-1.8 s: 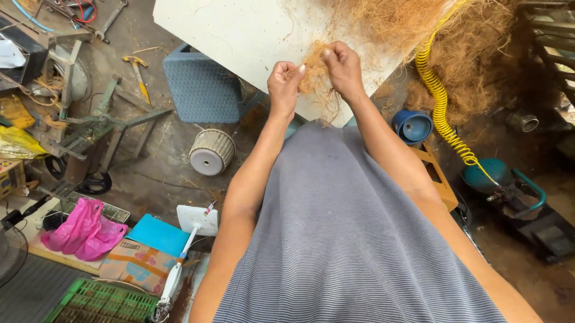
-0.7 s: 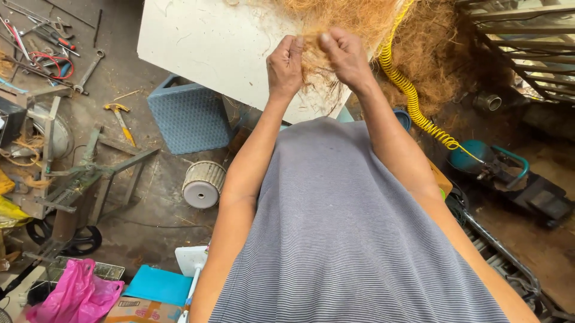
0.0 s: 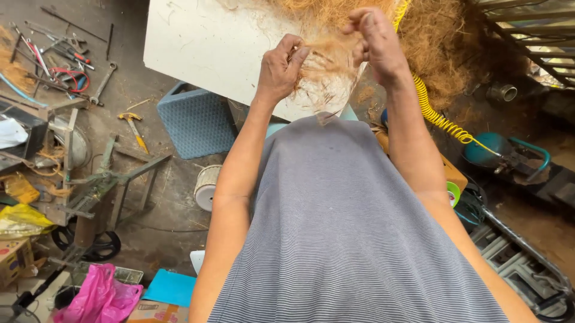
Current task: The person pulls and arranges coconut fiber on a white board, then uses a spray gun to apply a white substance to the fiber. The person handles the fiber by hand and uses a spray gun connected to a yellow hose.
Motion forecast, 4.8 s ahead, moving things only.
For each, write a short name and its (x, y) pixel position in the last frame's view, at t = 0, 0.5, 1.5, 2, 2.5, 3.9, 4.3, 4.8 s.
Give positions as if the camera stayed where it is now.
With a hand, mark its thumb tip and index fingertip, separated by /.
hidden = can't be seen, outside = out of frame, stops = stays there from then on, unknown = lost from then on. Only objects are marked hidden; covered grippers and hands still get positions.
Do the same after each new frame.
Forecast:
small clump of coconut fiber: (325, 61) (324, 72) (352, 56) (337, 64) (272, 50) (332, 48) (335, 43) (339, 46)
left hand: (305, 48)/(301, 56) (306, 62)/(299, 60) (337, 57)/(315, 68) (311, 66)/(292, 80) (267, 39)/(271, 37) (320, 50)/(312, 45) (312, 47)/(301, 49) (311, 64)/(294, 66)
right hand: (363, 16)/(351, 21) (352, 44)/(359, 62) (398, 25)/(393, 21) (399, 37)/(403, 48) (479, 14)/(473, 15) (364, 38)/(369, 29) (368, 35)/(372, 35) (379, 34)/(383, 28)

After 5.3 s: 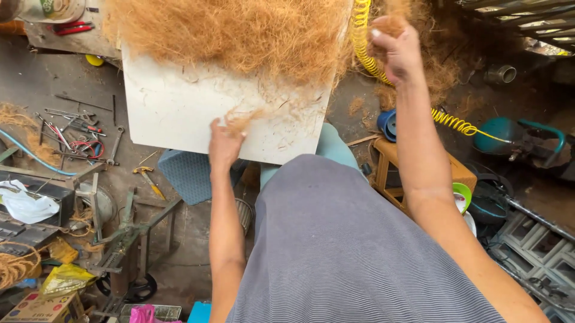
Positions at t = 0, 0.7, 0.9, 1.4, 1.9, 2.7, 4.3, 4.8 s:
small clump of coconut fiber: (241, 121) (227, 112) stops
left hand: (243, 133)/(222, 119) (343, 49)/(336, 43) (335, 61)/(328, 63) (321, 114)/(321, 103) (343, 53)/(341, 34) (355, 31)/(349, 1) (281, 127)/(265, 112) (247, 138)/(238, 125)
right hand: (371, 35)/(375, 24) (356, 24)/(357, 13) (367, 16)/(368, 4) (336, 22)/(337, 16) outside outside unknown

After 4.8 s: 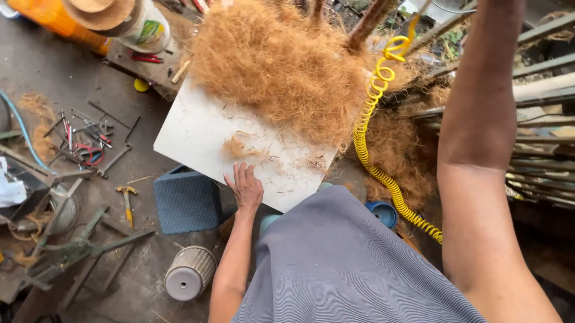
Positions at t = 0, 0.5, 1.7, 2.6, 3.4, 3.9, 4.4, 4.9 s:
green spray gun with metal cup: hidden (485, 40) (410, 262) (384, 198) (383, 146) (396, 115) (383, 106) (346, 119)
yellow coiled air hose: (361, 142) (366, 171) (400, 295) (366, 250) (387, 208) (393, 194) (375, 190) (354, 198)
left hand: (255, 180)/(252, 166) (264, 186)/(253, 173) (377, 278)/(375, 272) (321, 211)/(313, 203) (303, 201)/(294, 192) (299, 202)/(291, 193) (295, 205)/(291, 194) (273, 212)/(268, 196)

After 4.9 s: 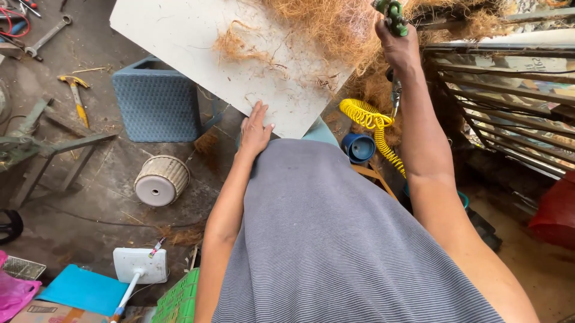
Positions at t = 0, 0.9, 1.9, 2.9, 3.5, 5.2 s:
green spray gun with metal cup: (394, 14) (347, 22) outside outside outside hidden
yellow coiled air hose: (373, 121) (358, 115) (366, 95) (354, 91) (351, 95) hidden
left hand: (271, 125)/(266, 105) (267, 126)/(262, 104) (267, 125)/(261, 102) (267, 124)/(262, 102) (267, 125)/(262, 101) (256, 99)/(245, 72)
right hand: (374, 24)/(382, 37) (331, 35)/(341, 45) outside outside outside unknown

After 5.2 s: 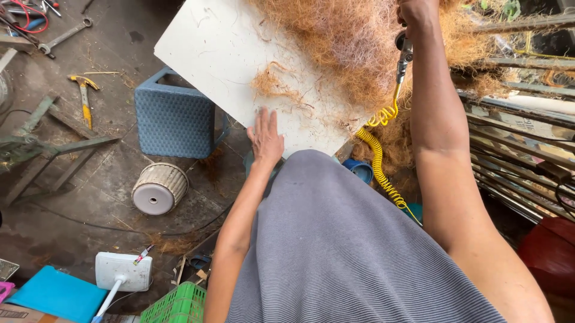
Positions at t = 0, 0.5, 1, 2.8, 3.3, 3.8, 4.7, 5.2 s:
green spray gun with metal cup: hidden hidden hidden (385, 45) (410, 148) (429, 209) (288, 33) (313, 59)
yellow coiled air hose: hidden hidden hidden (369, 140) (353, 154) (407, 232) (371, 145) (372, 141)
left hand: (280, 137)/(274, 113) (273, 121)/(265, 94) (270, 123)/(263, 94) (268, 124)/(257, 96) (259, 120)/(253, 92) (307, 232)/(332, 220) (224, 160)/(211, 172) (215, 154)/(193, 151)

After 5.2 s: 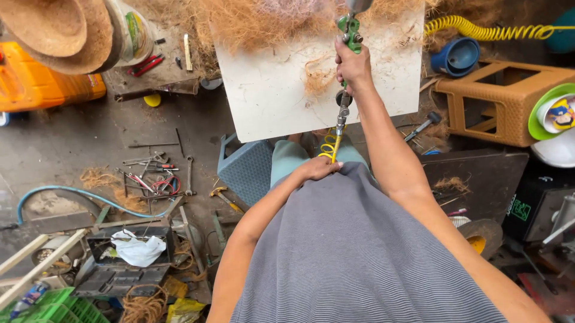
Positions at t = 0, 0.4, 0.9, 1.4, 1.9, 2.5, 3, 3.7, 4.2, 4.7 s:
green spray gun with metal cup: (350, 31) (392, 31) (427, 24) (349, 15) (269, 31) (257, 16) (232, 16) outside outside outside
yellow coiled air hose: (467, 27) (470, 24) (481, 26) (462, 38) (422, 45) (408, 41) (401, 37) (399, 31) (404, 22) (404, 17)
left hand: (344, 163)/(328, 174) (348, 163)/(334, 169) (360, 157)/(345, 161) (343, 150)/(331, 160) (316, 157)/(305, 167) (304, 144)/(295, 157) (309, 142)/(299, 154) (305, 131)/(296, 142) (307, 132)/(304, 142) (305, 126)/(303, 135)
right hand: (337, 39)/(336, 53) (378, 36)/(374, 46) (413, 19)/(405, 40) (334, 18)/(335, 33) (259, 40)/(267, 56) (244, 20)/(250, 30) (224, 26)/(234, 38) outside outside/(235, 10) outside

